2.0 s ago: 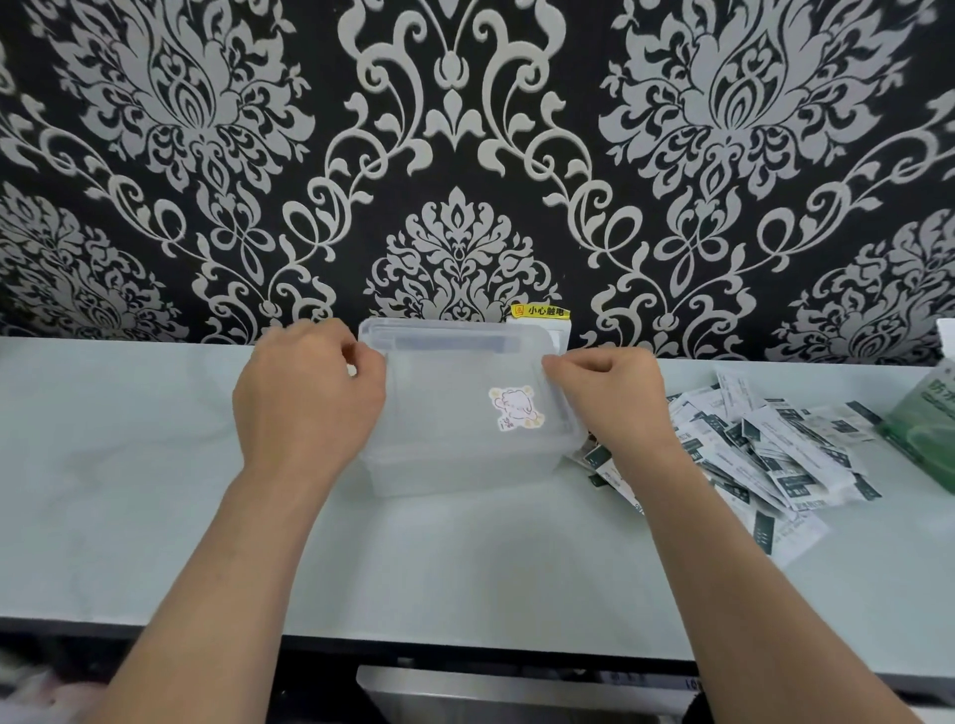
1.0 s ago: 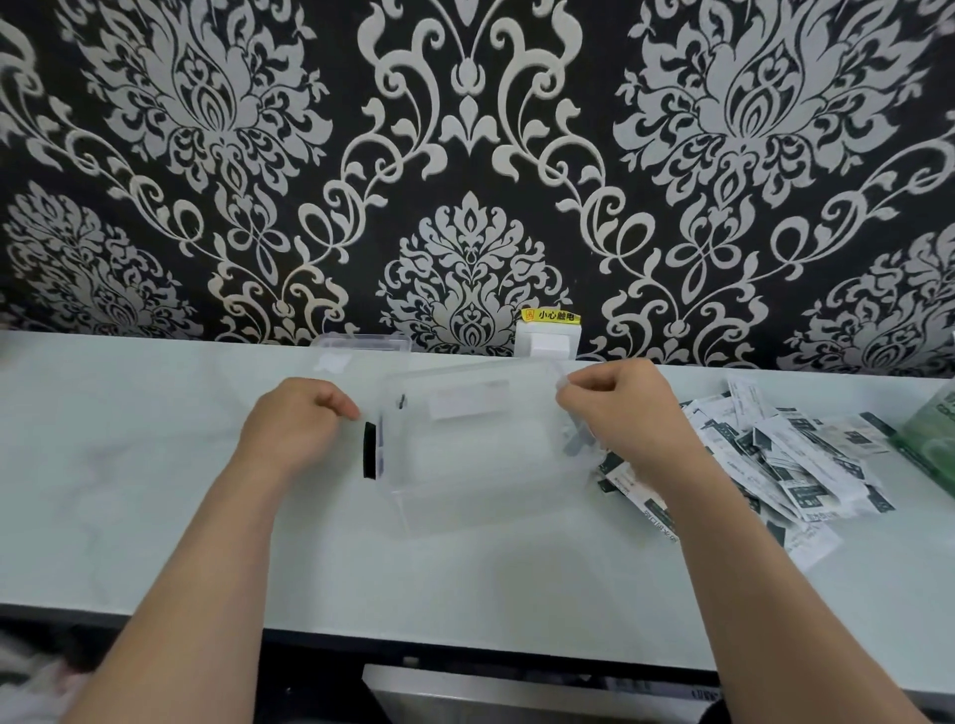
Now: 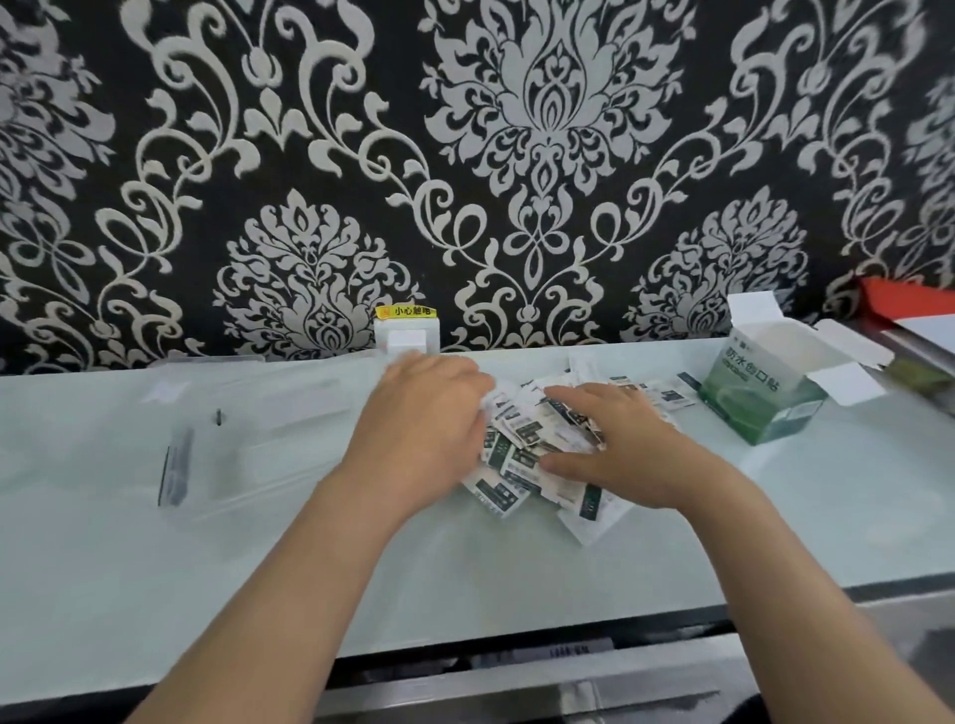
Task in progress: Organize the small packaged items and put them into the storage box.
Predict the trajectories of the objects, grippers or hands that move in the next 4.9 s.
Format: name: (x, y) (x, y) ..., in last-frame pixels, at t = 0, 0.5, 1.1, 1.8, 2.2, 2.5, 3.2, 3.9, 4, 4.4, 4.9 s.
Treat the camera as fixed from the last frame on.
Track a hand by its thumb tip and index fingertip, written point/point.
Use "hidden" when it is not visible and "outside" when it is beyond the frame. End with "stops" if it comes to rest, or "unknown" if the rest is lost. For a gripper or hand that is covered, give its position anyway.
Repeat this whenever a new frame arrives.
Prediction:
bunch of white-green bandage packets: hidden (548, 418) (540, 395) (602, 394) (585, 383) (583, 374) (660, 379) (584, 358) (578, 353) (609, 366) (594, 394)
left hand: (488, 399)/(495, 376) (522, 426)/(533, 403) (499, 380)/(496, 408) (494, 405)/(510, 402) (514, 394)/(529, 383) (562, 381)/(560, 385) (569, 424)/(537, 392) (560, 351)/(554, 347) (561, 345)/(559, 347) (590, 411)/(617, 350) (622, 454)/(627, 349)
right hand: (534, 457)/(541, 382) (582, 445)/(570, 389) (558, 399)/(545, 392) (602, 385)/(617, 408) (590, 385)/(575, 368) (572, 354)/(546, 353) (654, 359)/(627, 357) (594, 339)/(550, 346) (579, 349)/(547, 347) (595, 347)/(564, 353) (571, 411)/(571, 423)

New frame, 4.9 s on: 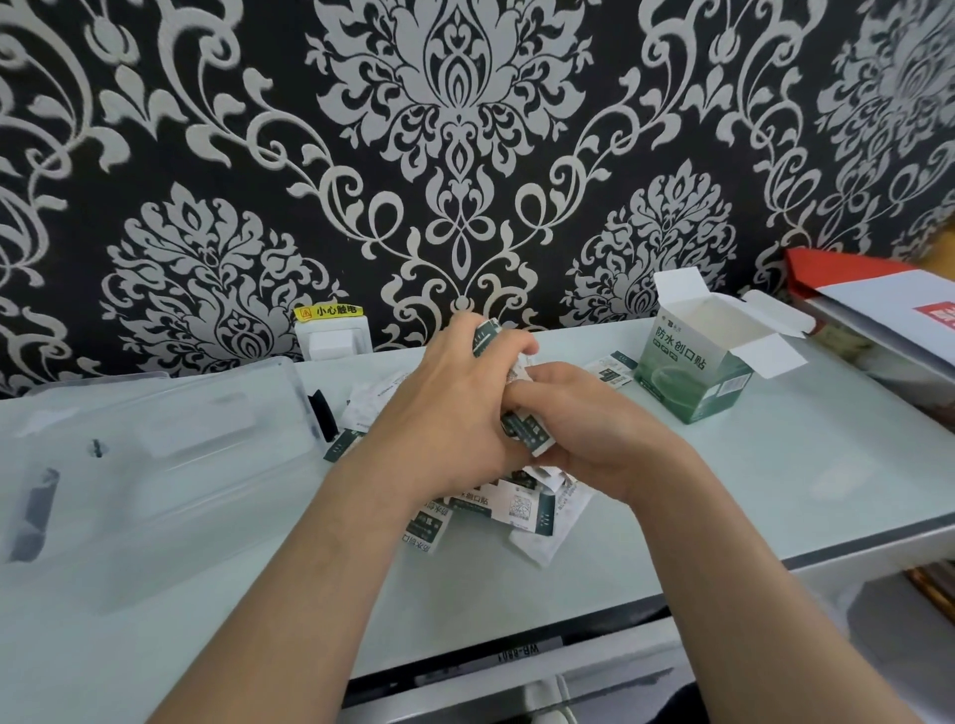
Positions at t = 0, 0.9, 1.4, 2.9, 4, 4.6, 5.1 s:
bunch of white-green bandage packets: (512, 388) (530, 343) (519, 338) (478, 340) (502, 342) (459, 373) (462, 363)
left hand: (546, 449)/(544, 338) (492, 354)/(500, 343) (489, 340)/(503, 343) (463, 350)/(477, 320) (490, 379)/(439, 244) (426, 283)/(428, 344) (462, 309)/(460, 344)
right hand: (489, 408)/(486, 422) (559, 355)/(547, 385) (507, 338)/(498, 345) (479, 331)/(459, 324) (454, 331)/(447, 333) (452, 298)/(426, 344) (464, 310)/(449, 330)

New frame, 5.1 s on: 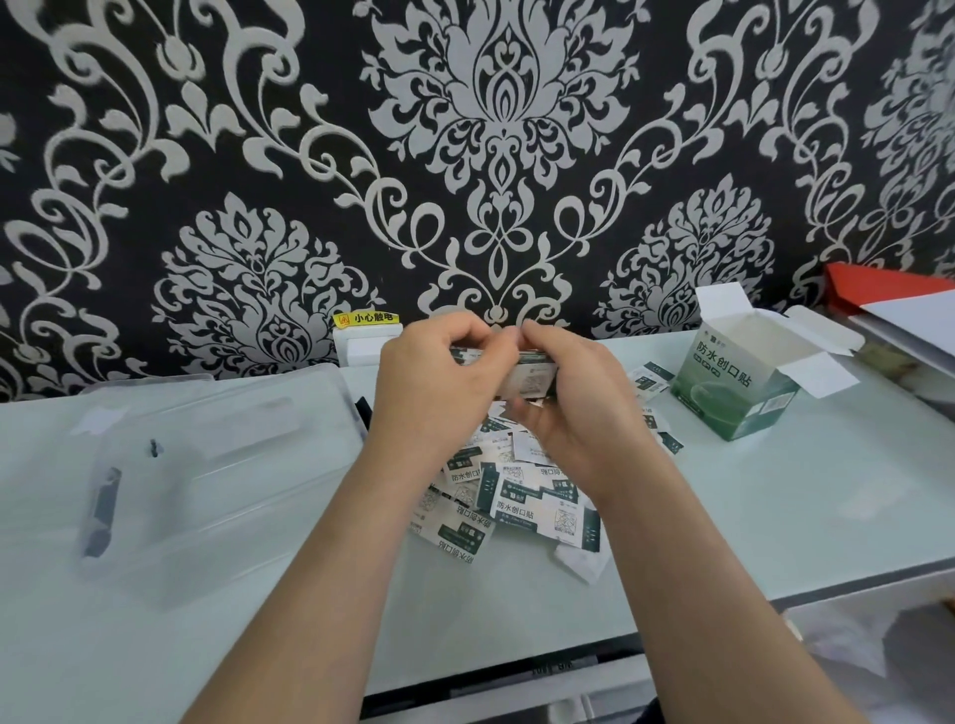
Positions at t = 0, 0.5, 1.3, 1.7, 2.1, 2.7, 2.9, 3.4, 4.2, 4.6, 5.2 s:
bunch of white-green bandage packets: (512, 376) (497, 378) (448, 375) (415, 368) (406, 429) (236, 392) (200, 429) (187, 503) stops
left hand: (514, 323)/(511, 357) (491, 306)/(486, 362) (430, 303)/(429, 355) (401, 285)/(383, 345) (386, 262)/(389, 354) (306, 447)/(288, 315) (123, 383)/(129, 335) (128, 436)/(134, 414) (120, 328)/(167, 313) (504, 437)/(515, 417) (529, 485)/(504, 433)
right hand: (515, 323)/(500, 343) (491, 316)/(482, 339) (443, 347)/(454, 354) (412, 358)/(417, 371) (372, 407)/(376, 414) (206, 364)/(201, 374) (187, 451)/(214, 430) (187, 490)/(178, 493) (318, 326)/(296, 338) (526, 486)/(506, 420) (556, 472)/(525, 420)

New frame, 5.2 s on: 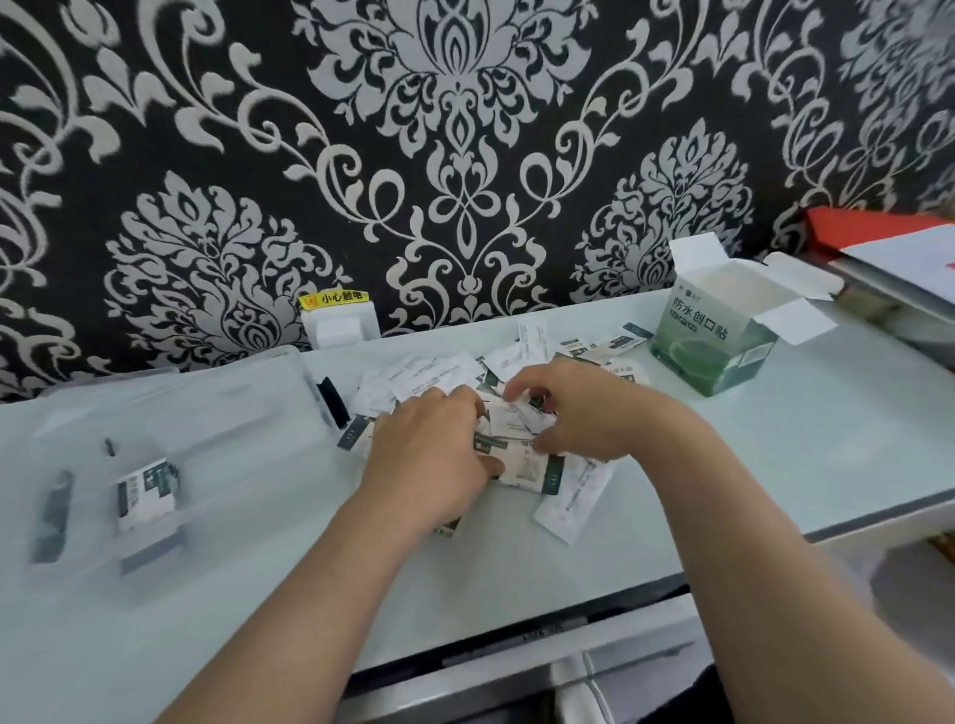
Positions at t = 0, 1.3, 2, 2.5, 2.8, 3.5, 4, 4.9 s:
bunch of white-green bandage packets: (510, 457) (505, 324) (589, 386) (492, 323) (495, 310) (480, 320) (480, 318) (481, 336)
left hand: (506, 455)/(479, 405) (489, 314)/(504, 345) (511, 395)/(534, 392) (488, 333)/(477, 316) (440, 306)/(460, 306) (458, 316)/(464, 315) (467, 317)/(455, 296) (475, 329)/(457, 304)
right hand: (533, 440)/(500, 390) (508, 288)/(458, 299) (608, 378)/(591, 332) (480, 317)/(479, 319) (511, 288)/(523, 296) (469, 323)/(474, 323) (469, 335)/(488, 311) (492, 368)/(469, 352)

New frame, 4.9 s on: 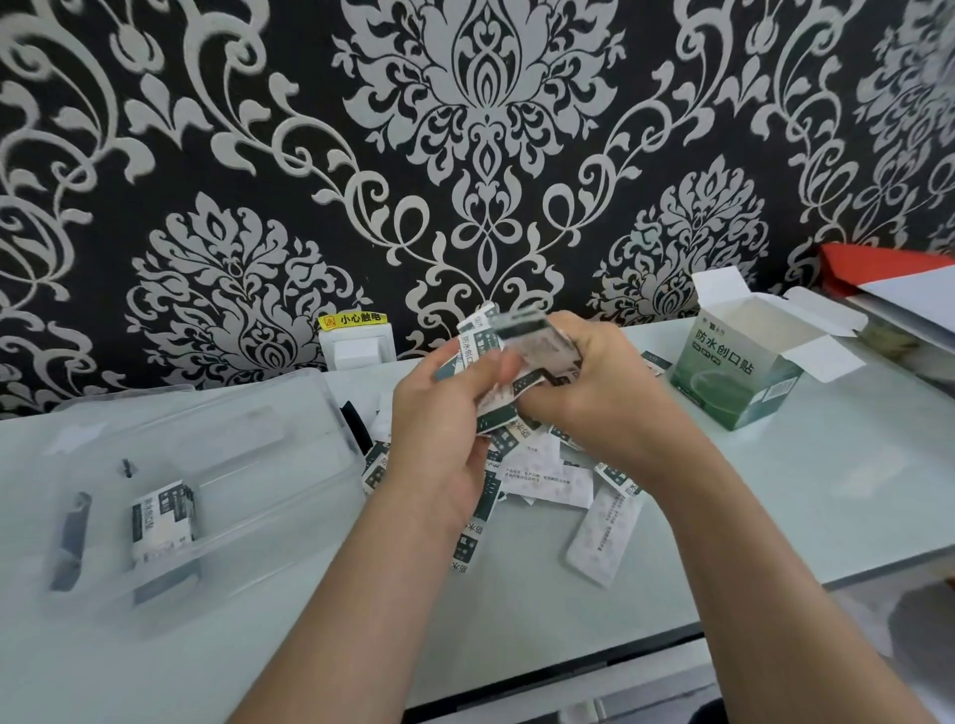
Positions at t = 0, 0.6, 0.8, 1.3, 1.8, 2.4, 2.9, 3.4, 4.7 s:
bunch of white-green bandage packets: (510, 366) (521, 361) (546, 387) (532, 377) (507, 359) (341, 388) (168, 465) (176, 485) hidden
left hand: (503, 358)/(484, 332) (527, 372)/(498, 272) (587, 472)/(576, 293) (557, 438)/(571, 336) (540, 381)/(550, 333) (335, 341)/(359, 345) (179, 409)/(204, 408) (147, 498)/(162, 482) (205, 375)/(262, 359)
right hand: (522, 399)/(502, 383) (497, 346)/(459, 354) (512, 356)/(494, 369) (505, 393)/(503, 398) (538, 404)/(474, 350) (375, 378)/(343, 374) (189, 450)/(216, 451) (235, 478)/(211, 477) (336, 343)/(300, 351)

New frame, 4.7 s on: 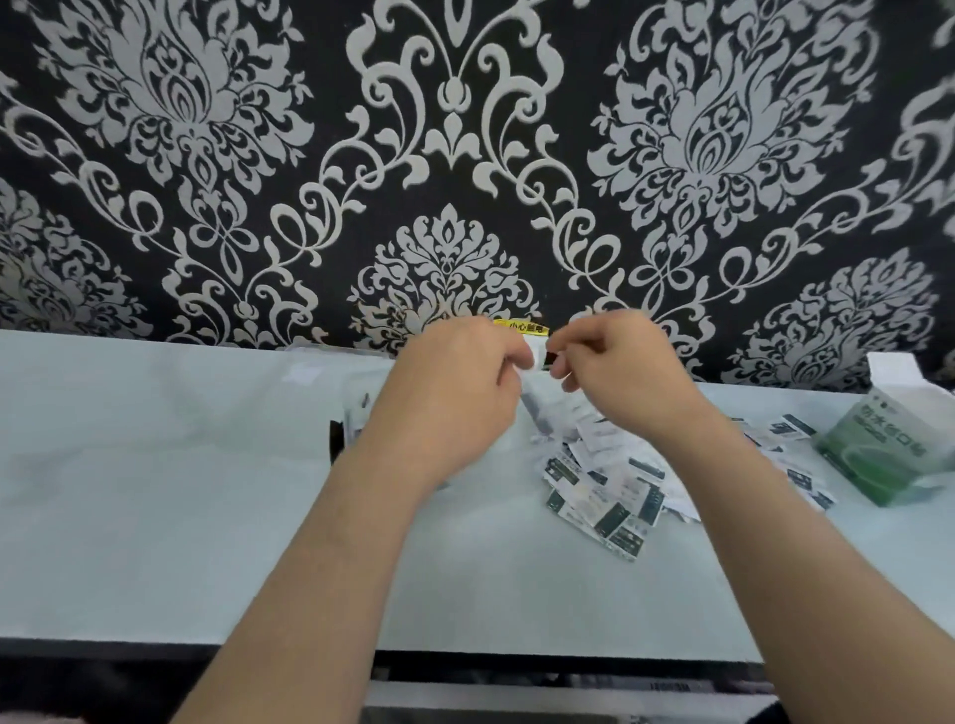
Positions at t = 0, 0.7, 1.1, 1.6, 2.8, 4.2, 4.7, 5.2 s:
bunch of white-green bandage packets: hidden (670, 473) (692, 442) (718, 429) (693, 390) (707, 420) (692, 395) (634, 406)
left hand: (504, 351)/(534, 348) (623, 436)/(635, 418) (673, 391)/(670, 406) (684, 414)/(680, 439) (685, 419)/(685, 432) (705, 396)/(693, 423) (671, 381)/(681, 355) (610, 342)/(602, 383)
right hand: (576, 347)/(542, 347) (681, 516)/(667, 421) (717, 463)/(722, 462) (758, 417)/(763, 437) (691, 396)/(674, 428) (702, 376)/(671, 404) (652, 394)/(660, 403) (635, 375)/(614, 384)

